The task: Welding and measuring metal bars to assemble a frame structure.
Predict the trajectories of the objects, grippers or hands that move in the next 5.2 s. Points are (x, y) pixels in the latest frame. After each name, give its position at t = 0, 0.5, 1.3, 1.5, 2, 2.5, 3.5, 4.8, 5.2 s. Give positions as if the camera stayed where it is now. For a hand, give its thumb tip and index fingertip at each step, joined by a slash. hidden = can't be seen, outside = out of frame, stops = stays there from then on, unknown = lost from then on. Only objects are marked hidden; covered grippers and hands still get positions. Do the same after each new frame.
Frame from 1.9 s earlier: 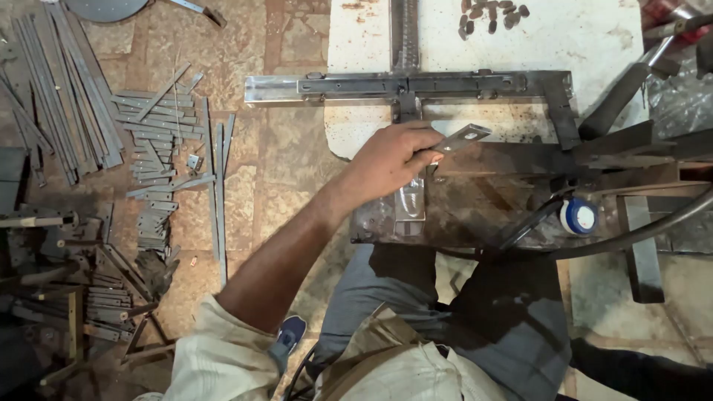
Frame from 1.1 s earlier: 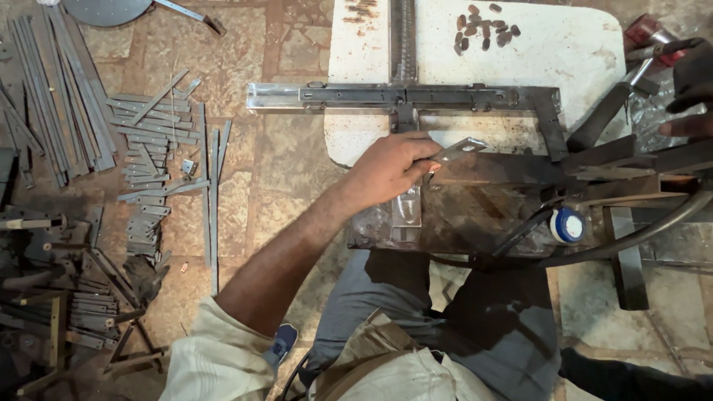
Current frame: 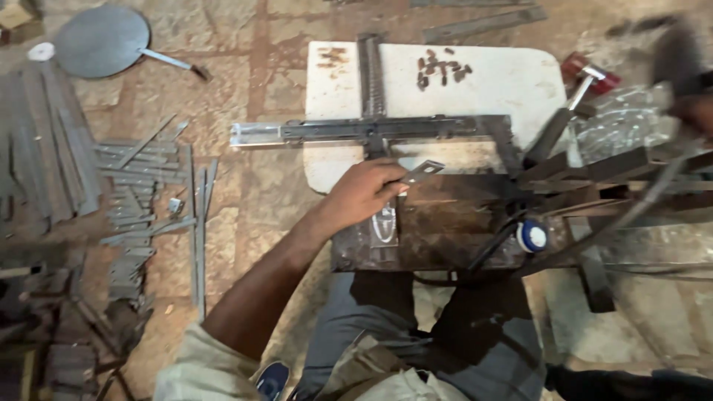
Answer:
flat metal strip with holes: (409, 177) (410, 176) (405, 185) (406, 187) (408, 189) (410, 191) (408, 187) hidden (506, 310)
black welding torch with hose: (611, 174) (608, 267) (442, 284) (442, 286) (442, 287) (440, 289) (473, 265) (456, 228) (449, 230)
left hand: (403, 188)/(407, 180) (406, 186)/(409, 176) (403, 195)/(405, 185) (405, 194)/(408, 186) (404, 196)/(407, 188) (401, 199)/(408, 187) (404, 197)/(406, 186) (446, 302)/(450, 292) (466, 325)/(465, 310)

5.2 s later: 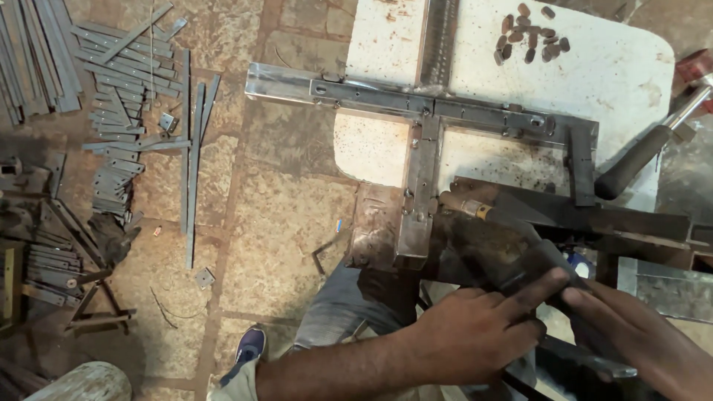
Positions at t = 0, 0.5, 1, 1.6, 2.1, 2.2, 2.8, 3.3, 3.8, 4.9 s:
black welding torch with hose: (551, 265) (541, 263) (540, 259) (538, 257) (547, 259) (545, 258) (544, 264) (544, 262) (549, 263) (553, 266)
left hand: (513, 350)/(517, 335) (508, 351)/(515, 334) (514, 342)/(513, 330) (520, 335)/(518, 328) (526, 336)/(523, 329) (522, 340)/(519, 333) (520, 344)/(520, 335) (524, 336)/(525, 329) (525, 346)/(521, 337) (528, 343)/(521, 337)
right hand: (582, 350)/(559, 291) (567, 291)/(562, 301) (580, 315)/(554, 280) (566, 291)/(559, 279) (571, 287)/(563, 304) (577, 290)/(573, 309) (575, 296)/(568, 300) (575, 296)/(556, 288) (577, 298)/(570, 309) (579, 297)/(563, 300)

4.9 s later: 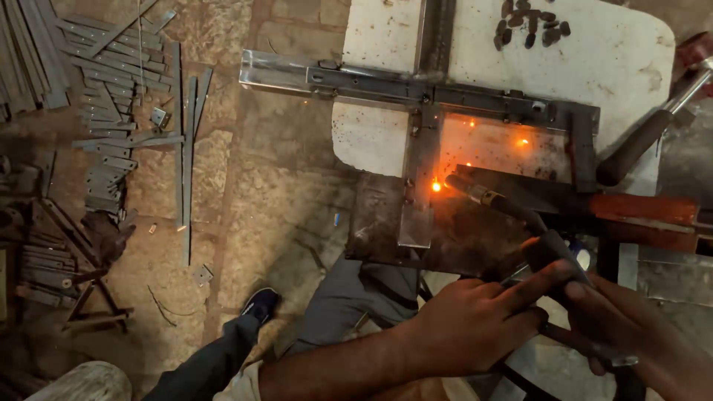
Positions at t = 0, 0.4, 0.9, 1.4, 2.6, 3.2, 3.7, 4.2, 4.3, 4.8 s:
flat metal strip with holes: (570, 341) (556, 353) (525, 353) (521, 353) (522, 352) hidden hidden (474, 318) (480, 311) (482, 318)
black welding torch with hose: (551, 254) (535, 264) (503, 274) (501, 277) (512, 279) (633, 246) outside outside outside outside
left hand: (525, 330)/(519, 324) (505, 345)/(513, 338) (481, 345)/(491, 334) (484, 344)/(479, 335) (484, 336)/(487, 331) (475, 350)/(485, 325) (461, 315)/(461, 306) (467, 328)/(467, 316) (464, 321)/(465, 310) (468, 316)/(464, 310)
right hand: (577, 285)/(561, 289) (556, 311)/(542, 310) (510, 307)/(501, 314) (503, 302)/(503, 297) (515, 307)/(507, 292) (640, 289)/(611, 277) unknown

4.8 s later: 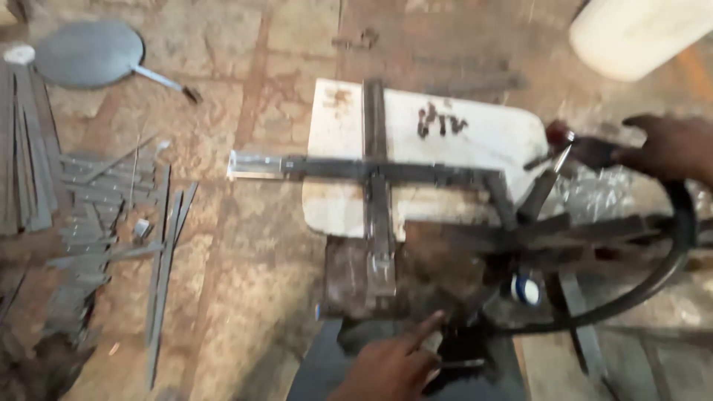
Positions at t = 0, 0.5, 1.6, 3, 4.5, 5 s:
flat metal strip with holes: (441, 364) (391, 210) (443, 162) (450, 254) hidden (462, 214)
black welding torch with hose: (599, 153) (609, 141) stops
left hand: (429, 366)/(425, 361) (379, 224)/(377, 229) (433, 163)/(434, 165) (426, 283)/(420, 284) (457, 189)/(464, 187) (404, 211)/(408, 214)
right hand: (615, 154)/(636, 117) (522, 236)/(552, 200) (440, 220)/(440, 207) (439, 296)/(434, 292) unknown

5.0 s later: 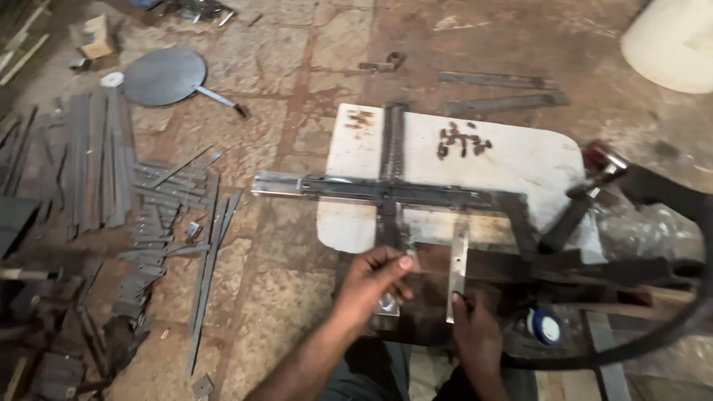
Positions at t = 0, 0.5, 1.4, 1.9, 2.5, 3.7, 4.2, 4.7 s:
flat metal strip with holes: (458, 273) (435, 277) (406, 290) (406, 290) (406, 290) (406, 290) (406, 290) (450, 302)
small metal piece: (411, 262) (413, 286) (427, 323) (418, 305) hidden (406, 226) (405, 222) hidden
left hand: (405, 259)/(411, 262) (404, 284)/(414, 289) (419, 325)/(430, 322) (401, 316)/(406, 326) (373, 319)/(377, 337) (366, 322)/(371, 337) (371, 318)/(372, 334) (391, 304)/(393, 306)
right hand: (456, 298)/(465, 299) (456, 307)/(476, 295) (432, 333)/(439, 326) (418, 319)/(421, 297) (410, 236)/(408, 228) (404, 227)/(404, 220) (406, 225)/(406, 214) (449, 322)/(475, 310)

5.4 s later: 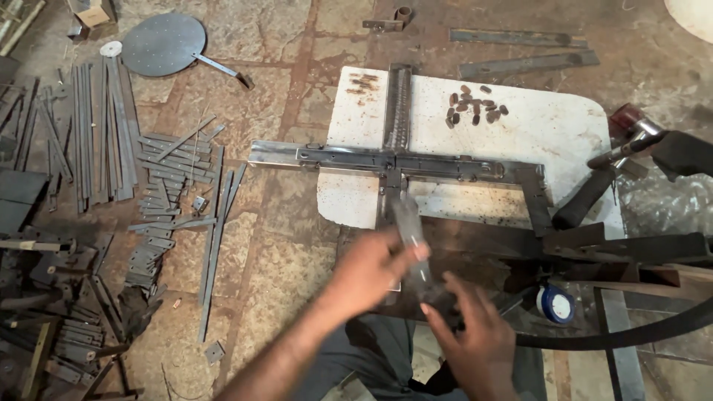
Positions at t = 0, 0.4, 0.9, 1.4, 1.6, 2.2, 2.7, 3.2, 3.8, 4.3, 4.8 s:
flat metal strip with holes: (413, 245) (369, 122) (306, 148) (303, 149) (309, 150) (369, 145) (388, 152) (376, 158) (375, 167) (346, 176) (327, 200)
left hand: (423, 250)/(420, 250) (405, 135)/(397, 131) (350, 152)/(349, 148) (341, 165)/(339, 165) (345, 167)/(345, 164) (407, 154)/(397, 156) (415, 162)/(400, 161) (412, 162)/(397, 161) (417, 159)/(402, 161) (395, 157)/(389, 165) (369, 158)/(366, 171)
right hand: (429, 306)/(449, 281) (449, 336)/(466, 311) (415, 193)/(417, 178) (409, 197)/(410, 180) (408, 198)/(409, 182) (408, 196)/(410, 177) (408, 201)/(409, 183) (406, 202)/(406, 186) (403, 198)/(404, 186) (418, 192)/(432, 168) (413, 208)/(450, 161)

